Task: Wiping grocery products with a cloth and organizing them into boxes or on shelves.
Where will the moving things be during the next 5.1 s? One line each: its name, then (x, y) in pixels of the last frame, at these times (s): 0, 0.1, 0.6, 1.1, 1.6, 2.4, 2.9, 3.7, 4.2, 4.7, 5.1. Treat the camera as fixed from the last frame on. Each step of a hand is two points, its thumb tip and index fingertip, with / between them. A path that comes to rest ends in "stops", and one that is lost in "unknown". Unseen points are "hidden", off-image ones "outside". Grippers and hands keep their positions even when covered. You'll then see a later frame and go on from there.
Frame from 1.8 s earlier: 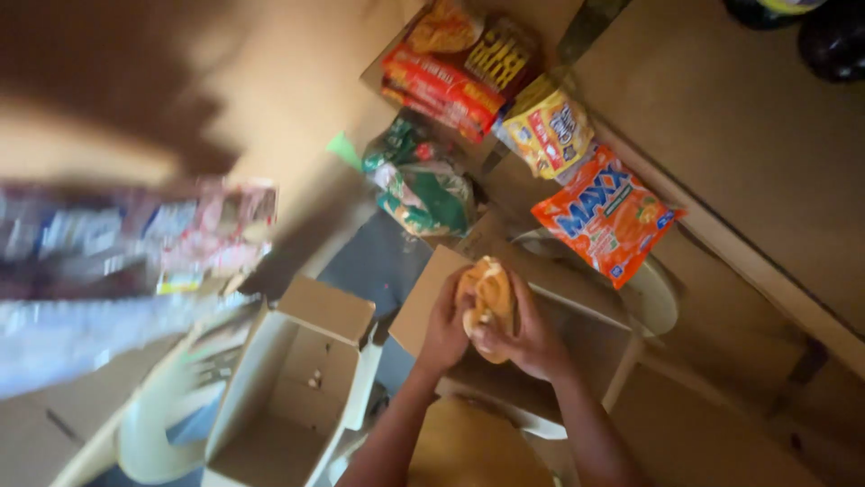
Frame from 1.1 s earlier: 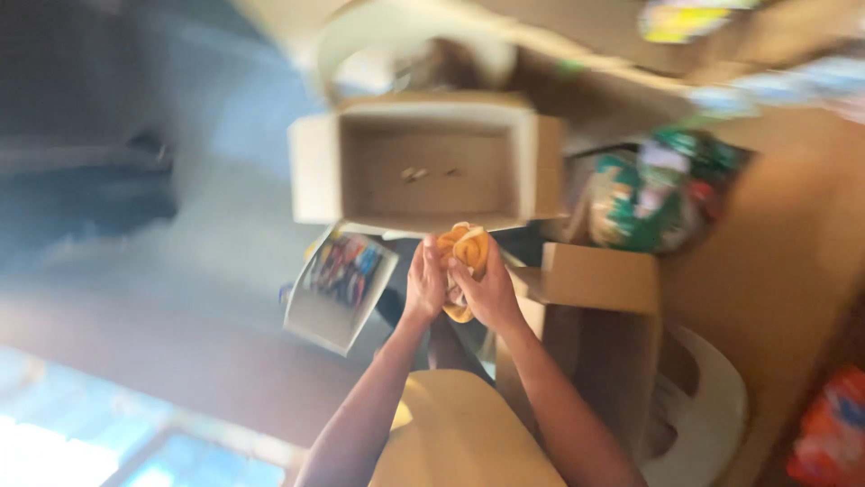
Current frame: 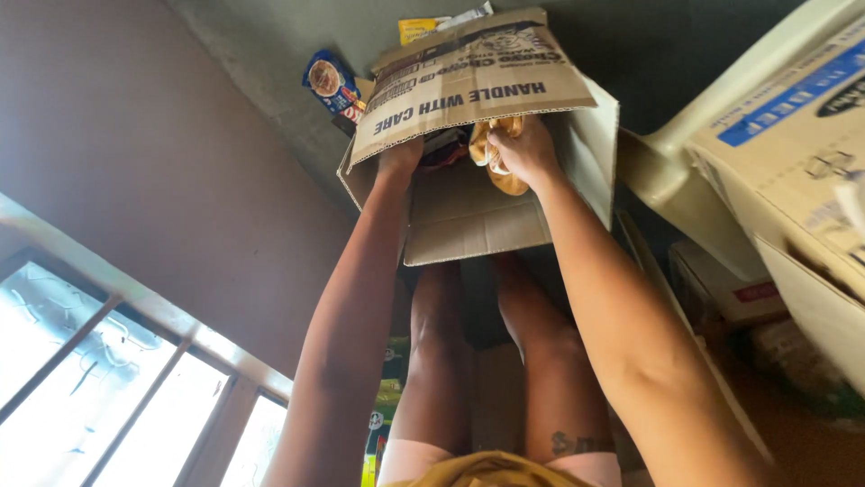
orange cloth with white trim: (497, 152) (492, 162) (474, 169) (475, 152) (543, 182) outside hidden hidden hidden hidden hidden
red Xtra Big noodle packet: (443, 152) (444, 159) (449, 158) (457, 158) (468, 157) hidden hidden hidden hidden hidden hidden
left hand: (419, 121)/(416, 103) (427, 118)/(422, 100) (446, 124)/(432, 100) (446, 127)/(436, 106) (446, 177)/(457, 150) (675, 242)/(667, 170) unknown
right hand: (489, 134)/(501, 114) (488, 138)/(493, 128) (464, 128)/(463, 122) (472, 109)/(475, 104) (566, 175)/(564, 147) outside unknown

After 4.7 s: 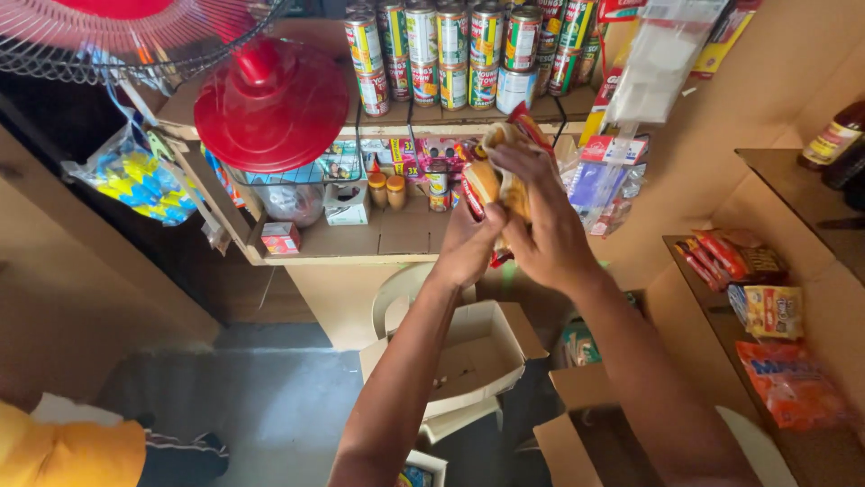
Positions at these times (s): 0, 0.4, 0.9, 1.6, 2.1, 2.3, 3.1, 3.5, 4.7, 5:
orange cloth with white trim: (500, 176) (524, 152) (536, 148) (632, 112) (507, 149) (540, 144) (595, 165) (599, 187) (583, 214) (649, 146)
red Xtra Big noodle packet: (511, 156) (484, 199) (512, 212) (565, 182) (555, 83) (533, 80) (510, 69) (540, 74) (514, 107) (512, 117)
left hand: (494, 212)/(498, 170) (521, 237)/(499, 163) (492, 243)/(515, 175) (537, 211)/(548, 159) (511, 137)/(515, 100) (505, 125)/(518, 97) (442, 82)/(460, 52) (469, 86)/(492, 65) (473, 86)/(507, 71) (467, 88)/(514, 71)
right hand: (499, 205)/(500, 151) (549, 152)/(526, 122) (496, 186)/(498, 148) (594, 139)/(610, 114) (491, 190)/(507, 109) (531, 146)/(538, 87) (571, 174)/(586, 136) (604, 141)/(614, 128) (545, 230)/(549, 228) (629, 147)/(671, 97)

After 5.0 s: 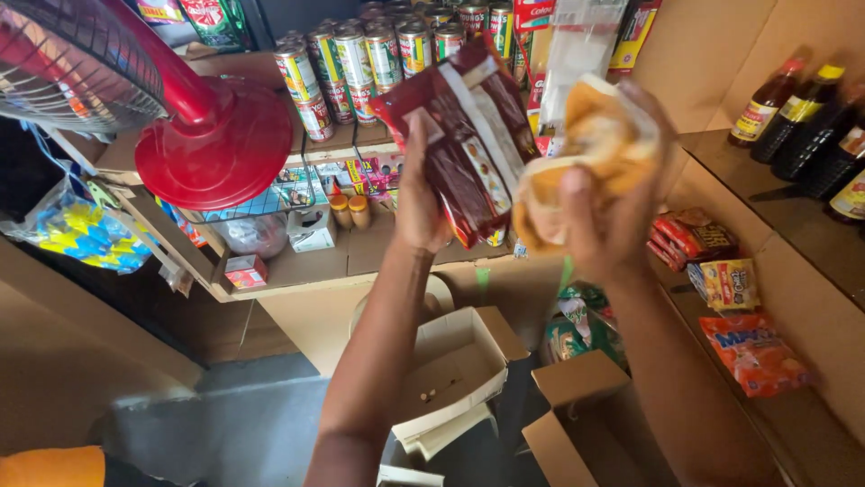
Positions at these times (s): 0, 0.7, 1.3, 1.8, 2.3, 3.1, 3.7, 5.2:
orange cloth with white trim: (592, 160) (557, 155) (569, 160) (489, 217) (490, 202) (545, 189) (608, 133) (532, 113)
red Xtra Big noodle packet: (462, 142) (489, 179) (484, 177) (484, 153) (476, 272) (474, 209) (501, 173) (469, 181)
left hand: (415, 120)/(458, 98) (460, 185)/(462, 157) (422, 157)/(464, 137) (441, 188)/(455, 165) (485, 211)/(491, 189) (484, 194)/(487, 186) (499, 213)/(494, 193) (425, 186)/(444, 168)
right hand: (573, 162)/(605, 111) (544, 146)/(567, 103) (583, 126)/(577, 104) (482, 227)/(473, 203) (480, 205)/(479, 152) (523, 157)/(527, 142) (619, 92)/(637, 73) (544, 133)/(554, 88)

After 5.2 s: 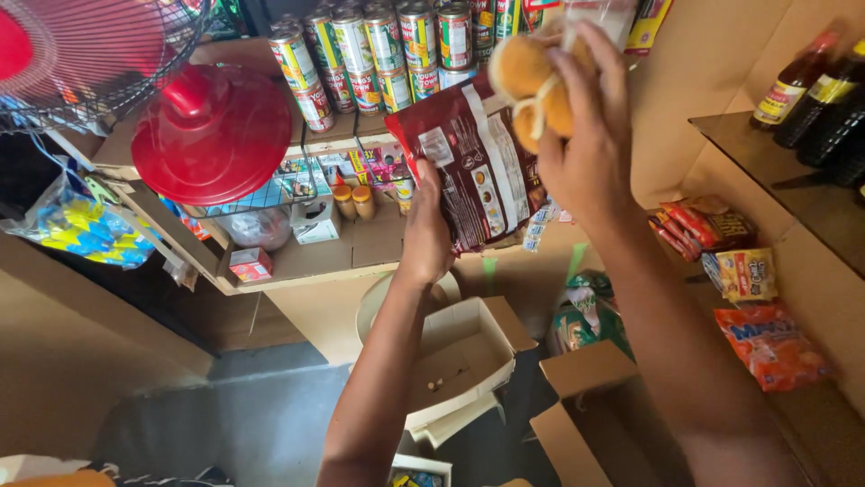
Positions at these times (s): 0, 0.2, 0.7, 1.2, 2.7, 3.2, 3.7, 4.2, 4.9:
orange cloth with white trim: (535, 88) (475, 169) (557, 160) (504, 210) (481, 134) (454, 182) (443, 232) (550, 219) (633, 128)
red Xtra Big noodle packet: (470, 162) (456, 118) (462, 149) (444, 153) (455, 201) (479, 255) (442, 152) (446, 175) (500, 167)
left hand: (424, 169)/(444, 149) (452, 183)/(470, 168) (391, 167)/(428, 138) (420, 171)/(436, 142) (385, 181)/(434, 155) (466, 217)/(473, 193) (391, 170)/(438, 168) (372, 200)/(399, 160) (416, 147)/(442, 137)
right hand: (548, 109)/(559, 59) (490, 179)/(482, 133) (575, 149)/(551, 146) (488, 224)/(477, 198) (490, 155)/(482, 113) (440, 197)/(432, 144) (431, 248)/(420, 205) (534, 197)/(528, 189) (579, 132)/(588, 107)

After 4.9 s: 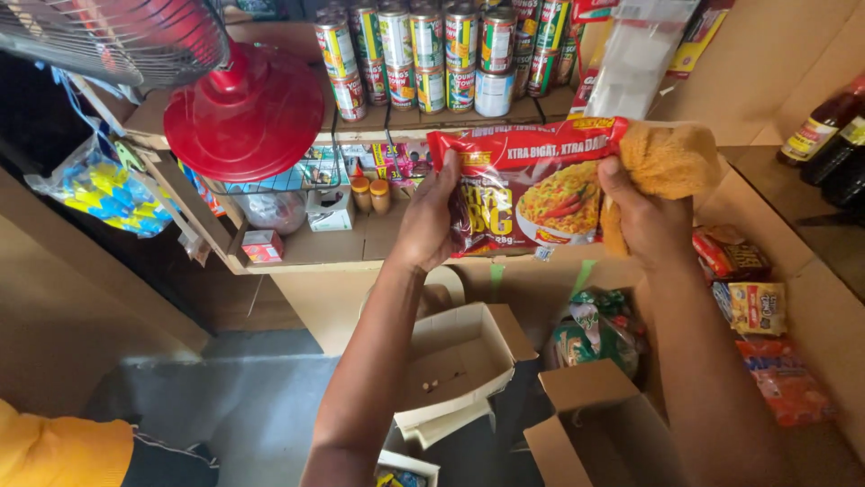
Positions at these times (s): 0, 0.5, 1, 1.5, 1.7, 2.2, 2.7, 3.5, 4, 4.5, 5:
orange cloth with white trim: (662, 165) (667, 161) (482, 252) (625, 170) (625, 212) (521, 265) (600, 214) (517, 222) (657, 175) (656, 227) (739, 268)
red Xtra Big noodle packet: (527, 187) (523, 196) (586, 192) (513, 205) (516, 207) (490, 185) (500, 203) (537, 172) (565, 225) (592, 206) (675, 185)
left hand: (449, 156)/(474, 150) (455, 164)/(497, 164) (473, 196)/(503, 188) (448, 167)/(489, 163) (454, 172)/(489, 175) (459, 179)/(513, 170) (482, 207)/(514, 203) (520, 267)/(528, 210) (518, 205)/(556, 199) (549, 192)/(598, 182) (589, 200)/(574, 183)
right hand: (609, 163)/(620, 139) (614, 154)/(621, 138) (487, 234)/(499, 178) (602, 167)/(595, 154) (597, 186)/(598, 163) (519, 260)/(529, 235) (549, 225)/(576, 180) (515, 258)/(537, 209) (670, 178)/(669, 160) (646, 251)/(657, 217) (701, 274)/(765, 253)

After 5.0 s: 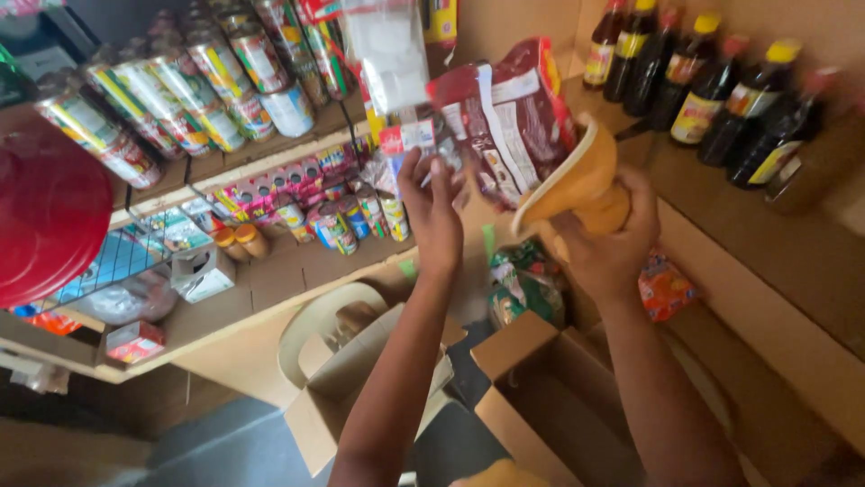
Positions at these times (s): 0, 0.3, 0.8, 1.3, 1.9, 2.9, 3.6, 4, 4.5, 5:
orange cloth with white trim: (578, 189) (544, 223) (547, 181) (574, 224) (625, 175) (596, 264) (599, 260) (609, 227) (594, 189) (589, 176)
red Xtra Big noodle packet: (507, 124) (484, 172) (497, 212) (512, 151) (549, 166) (558, 229) (587, 199) (598, 180) (603, 174) (602, 165)
left hand: (434, 169)/(420, 152) (451, 185)/(488, 173) (531, 250)/(540, 217) (466, 169)/(499, 144) (506, 167)/(511, 142) (528, 206)/(532, 207) (561, 176)/(565, 163) (571, 164)/(578, 152) (564, 188)/(556, 168) (564, 176)/(558, 154)
right hand: (551, 206)/(594, 168) (524, 274)/(528, 268) (543, 187)/(554, 130) (601, 153)/(580, 137) (621, 159)/(618, 147) (595, 240)/(596, 240) (628, 220)/(645, 242) (591, 229)/(630, 200) (573, 204)/(598, 191) (584, 190)/(612, 166)

